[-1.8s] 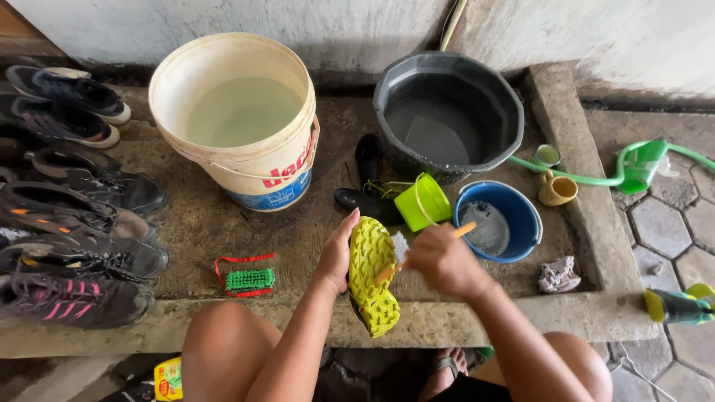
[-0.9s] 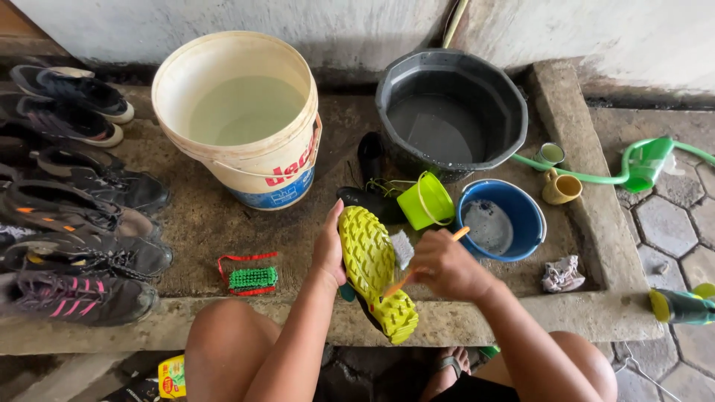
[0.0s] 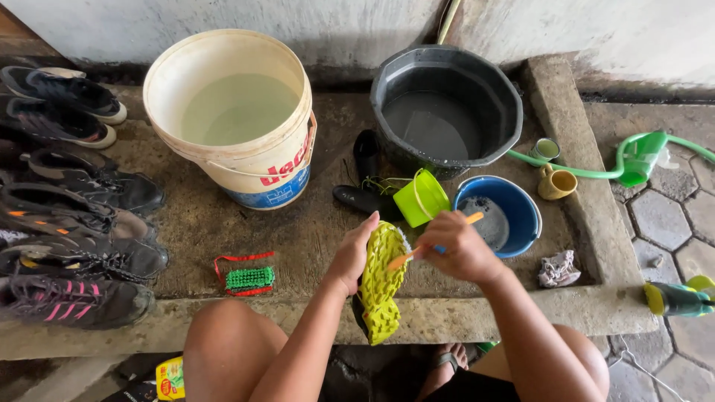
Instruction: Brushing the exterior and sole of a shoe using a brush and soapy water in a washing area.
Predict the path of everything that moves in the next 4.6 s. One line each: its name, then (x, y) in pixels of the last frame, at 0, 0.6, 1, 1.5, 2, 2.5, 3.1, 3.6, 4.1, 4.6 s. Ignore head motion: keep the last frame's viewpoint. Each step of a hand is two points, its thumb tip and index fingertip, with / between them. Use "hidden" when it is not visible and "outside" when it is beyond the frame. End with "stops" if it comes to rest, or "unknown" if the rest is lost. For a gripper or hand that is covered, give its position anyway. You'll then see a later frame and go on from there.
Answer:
teal and black shoe with yellow sole: (380, 281) (381, 277) (379, 271) (382, 262) (375, 266) (366, 255) (373, 264) stops
orange toothbrush: (436, 240) (447, 232) (453, 231) (408, 243) (402, 240) (408, 230) (402, 250) (403, 250) (414, 239) (408, 247)
left hand: (382, 216)/(390, 222) (393, 230)/(400, 226) (390, 228)/(407, 235) (384, 207)/(374, 205) (378, 206)/(349, 207) (350, 196)/(320, 205) (378, 207)/(336, 207) (384, 210)/(340, 207) stops
right hand: (411, 250)/(422, 254) (424, 241)/(429, 244) (431, 237)/(438, 235) (386, 292)/(382, 242) (408, 245)/(410, 259) (416, 244)/(416, 255) (393, 245)/(390, 236) (399, 253)/(393, 239) (396, 253)/(402, 250) (406, 252)/(393, 244)

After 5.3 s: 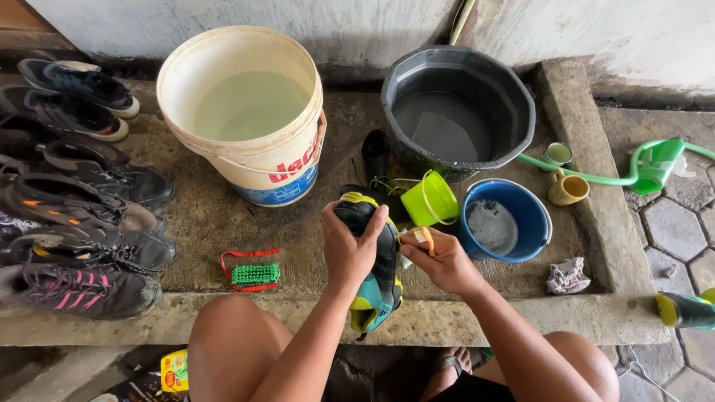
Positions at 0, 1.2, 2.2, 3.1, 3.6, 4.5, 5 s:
teal and black shoe with yellow sole: (378, 262) (383, 257) (371, 246) (378, 259) (357, 241) (333, 256) (325, 276)
orange toothbrush: (421, 237) (416, 239) (438, 258) (412, 260) (425, 262) (355, 278) (355, 278)
small lime green bucket: (429, 200) (429, 200) (429, 200) (429, 200) (429, 200) (397, 210) (235, 93)
left hand: (393, 208)/(346, 204) (392, 205)/(351, 199) (361, 190)/(323, 194) (356, 195)/(330, 197) (341, 199)/(314, 192) (331, 239)/(313, 221) (328, 255)/(309, 241)
right hand: (402, 249)/(398, 249) (416, 237)/(416, 265) (401, 246)/(427, 261) (408, 255)/(427, 277) (428, 270)/(443, 274) (414, 227)/(421, 232) (322, 109)/(307, 71)

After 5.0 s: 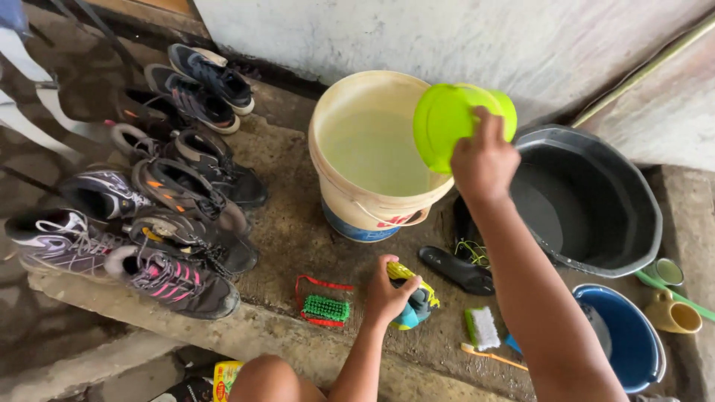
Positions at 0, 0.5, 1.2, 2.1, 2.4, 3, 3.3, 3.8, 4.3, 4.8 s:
teal and black shoe with yellow sole: (413, 298) (413, 292) (404, 289) (404, 252) (403, 258) (448, 239) (439, 235) (432, 219) (429, 229) (429, 234)
small lime green bucket: (460, 126) (373, 143) (468, 241) (479, 251) (527, 270) stops
left hand: (422, 279)/(399, 259) (427, 295)/(410, 264) (431, 270)/(414, 249) (407, 248)/(385, 216) (425, 257)/(400, 215) (438, 276)/(423, 211) (434, 273)/(414, 211) (429, 258)/(397, 202) (402, 222)/(412, 228) (405, 227)/(416, 235)
right hand: (471, 142)/(477, 105) (418, 149)/(419, 130) (472, 239)/(468, 218) (480, 257)/(491, 253) (414, 269)/(425, 244) (464, 236)/(436, 242) (468, 233)/(435, 251) (466, 229)/(450, 232) (456, 238)/(435, 234) (458, 238)/(449, 234)

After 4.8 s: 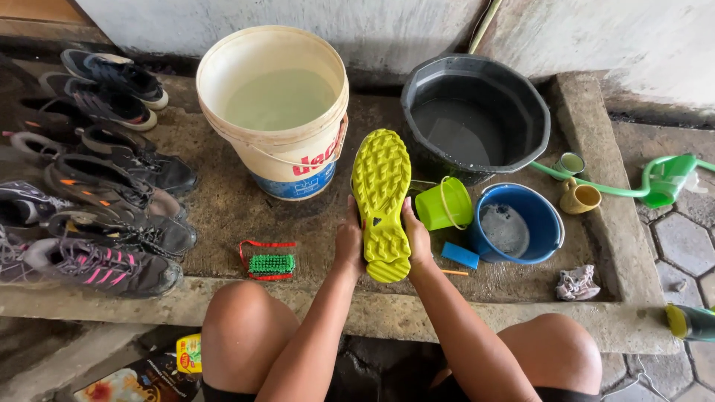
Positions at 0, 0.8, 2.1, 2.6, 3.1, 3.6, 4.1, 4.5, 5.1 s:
teal and black shoe with yellow sole: (381, 204) (388, 192) (350, 229) (368, 255) (405, 239) (601, 163) (637, 198) (659, 271) (659, 271)
left hand: (354, 200)/(371, 208) (349, 209)/(368, 209) (325, 231)/(346, 234) (346, 245)/(375, 268) (369, 230)/(412, 250) (361, 342)/(367, 325) (315, 310)/(310, 299) (376, 292)/(372, 282) (370, 257)/(369, 254)
right hand: (406, 201)/(403, 202) (417, 193)/(398, 199) (361, 218)/(365, 201) (404, 231)/(394, 206) (409, 289)/(419, 265) (583, 192)/(612, 162) (648, 191)/(678, 172) (416, 238)/(415, 222) (398, 236)/(389, 226)

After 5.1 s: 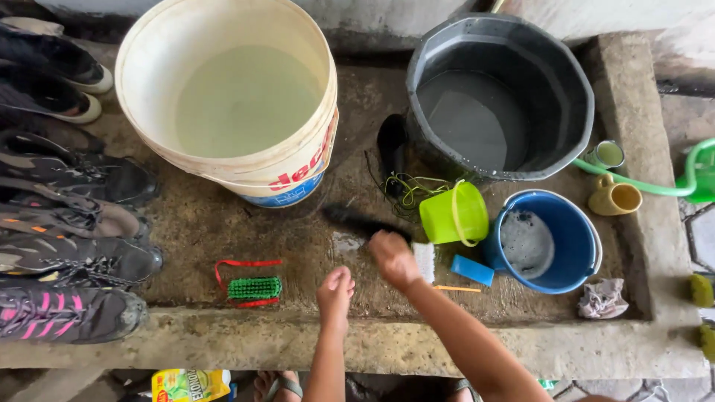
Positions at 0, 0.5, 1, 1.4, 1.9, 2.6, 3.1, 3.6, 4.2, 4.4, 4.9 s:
black insole: (364, 223) (349, 266) (367, 282) (410, 311) outside outside outside outside outside outside outside
green scrub brush with white bristles: (422, 261) (404, 259) (514, 228) (480, 239) (481, 243) (396, 296) (406, 278) (385, 279) (364, 324) (393, 271) (377, 298)
left hand: (349, 273)/(347, 268) (333, 257)/(324, 253) (330, 250)/(366, 256) (403, 270)/(354, 244) (360, 253)/(381, 249) (352, 298)/(382, 307) (354, 289)/(388, 288) (351, 278)/(381, 270) (331, 277)/(360, 293) (352, 278)/(380, 290) (339, 271)/(363, 294)
right hand: (380, 245)/(369, 236) (401, 277)/(422, 246) (499, 229)/(511, 231) (478, 251)/(490, 251) (487, 238)/(478, 202) (389, 300)/(385, 273) (395, 288)/(398, 255) (377, 289)/(385, 254) (361, 338)/(348, 303) (386, 278)/(387, 247) (375, 305)/(372, 274)

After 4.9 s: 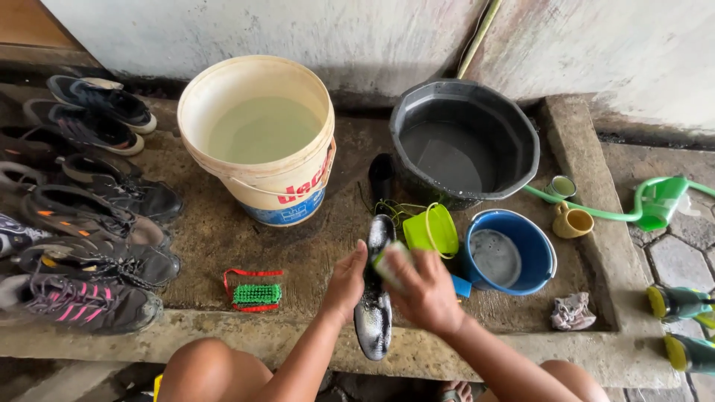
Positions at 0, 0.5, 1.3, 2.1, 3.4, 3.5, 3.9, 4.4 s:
black insole: (375, 288) (367, 260) (343, 251) (368, 229) (381, 240) (391, 244) (390, 258) (393, 272)
green scrub brush with white bristles: (391, 266) (369, 302) (395, 284) (380, 278) (380, 296) (390, 275) (381, 288) (399, 260)
left hand: (360, 245)/(379, 270) (340, 238)/(370, 240) (297, 228)/(332, 224) (344, 246)/(376, 266) (351, 248)/(380, 257) (361, 254)/(395, 263) (361, 250)/(387, 261) (374, 258)/(396, 264)
right hand: (388, 279)/(388, 250) (363, 321)/(371, 278) (397, 290)/(399, 251) (377, 288)/(383, 253) (374, 311)/(381, 272) (386, 286)/(392, 256) (381, 307)/(375, 278) (401, 277)/(401, 247)

